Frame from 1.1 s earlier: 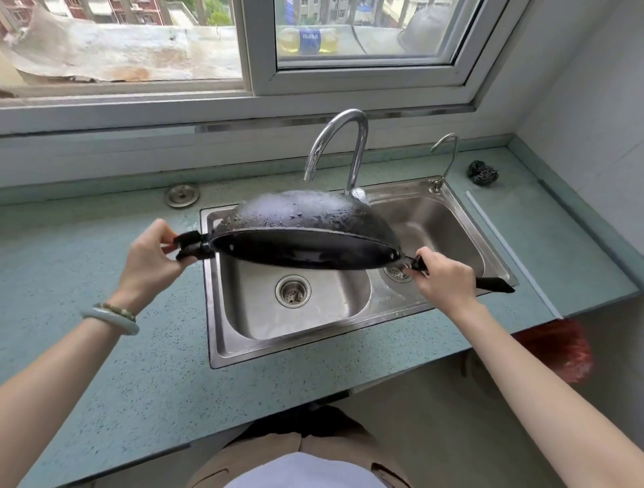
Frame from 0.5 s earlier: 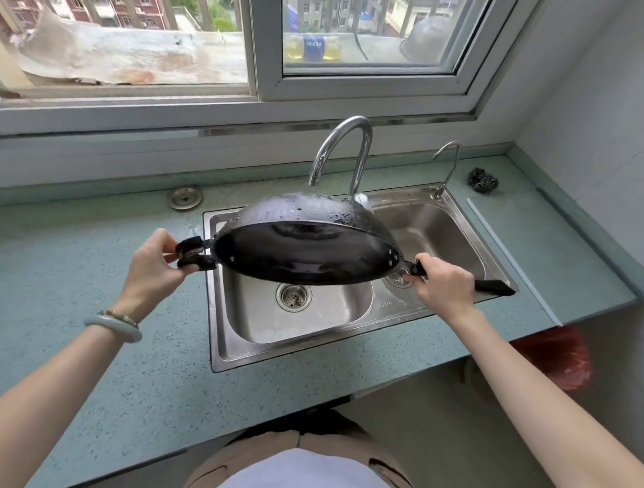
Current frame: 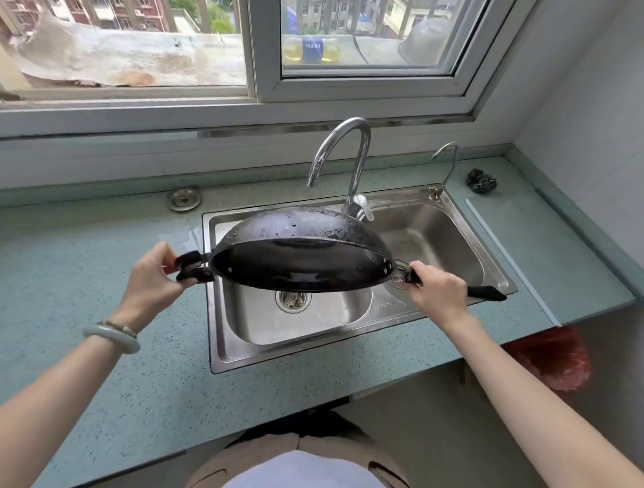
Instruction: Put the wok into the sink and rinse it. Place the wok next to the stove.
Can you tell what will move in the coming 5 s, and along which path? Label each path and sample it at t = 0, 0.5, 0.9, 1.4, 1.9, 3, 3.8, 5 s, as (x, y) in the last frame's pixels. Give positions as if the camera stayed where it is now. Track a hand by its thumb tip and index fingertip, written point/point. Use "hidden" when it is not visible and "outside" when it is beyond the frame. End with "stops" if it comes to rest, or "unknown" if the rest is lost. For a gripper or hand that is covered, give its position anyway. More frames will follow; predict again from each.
black wok with long handle: (302, 252) (300, 257) (296, 239) (271, 291) (247, 290) (191, 381) outside hidden
left hand: (196, 283)/(178, 269) (197, 281)/(181, 267) (180, 223)/(180, 202) (179, 224)/(175, 222) (151, 231)/(155, 234) outside unknown
right hand: (401, 283)/(415, 275) (395, 294)/(409, 281) (391, 276)/(404, 271) (380, 335)/(390, 329) (359, 338)/(362, 331) (322, 320)/(320, 309) outside outside

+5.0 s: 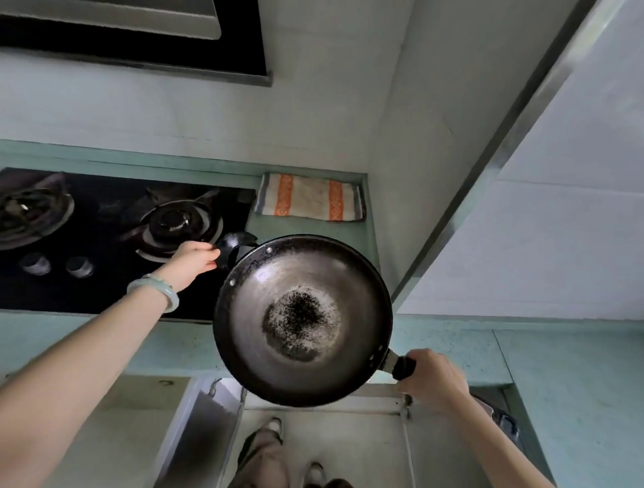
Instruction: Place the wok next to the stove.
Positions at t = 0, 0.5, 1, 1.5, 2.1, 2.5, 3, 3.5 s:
black wok with long handle: (303, 320) (290, 264) (289, 252) (291, 248) (298, 249) (302, 252) stops
left hand: (217, 254)/(215, 250) (238, 212)/(239, 210) (246, 202)/(245, 200) (273, 211)/(269, 199) (364, 312)/(372, 317) (345, 333)/(351, 334) (306, 335)/(308, 341) (267, 281)/(271, 250)
right hand: (407, 383)/(403, 376) (360, 331)/(362, 328) (350, 315)/(353, 311) (350, 313)/(360, 312) (377, 321)/(386, 337) (349, 349)/(355, 353) (301, 353)/(312, 352) (331, 273)/(336, 237)

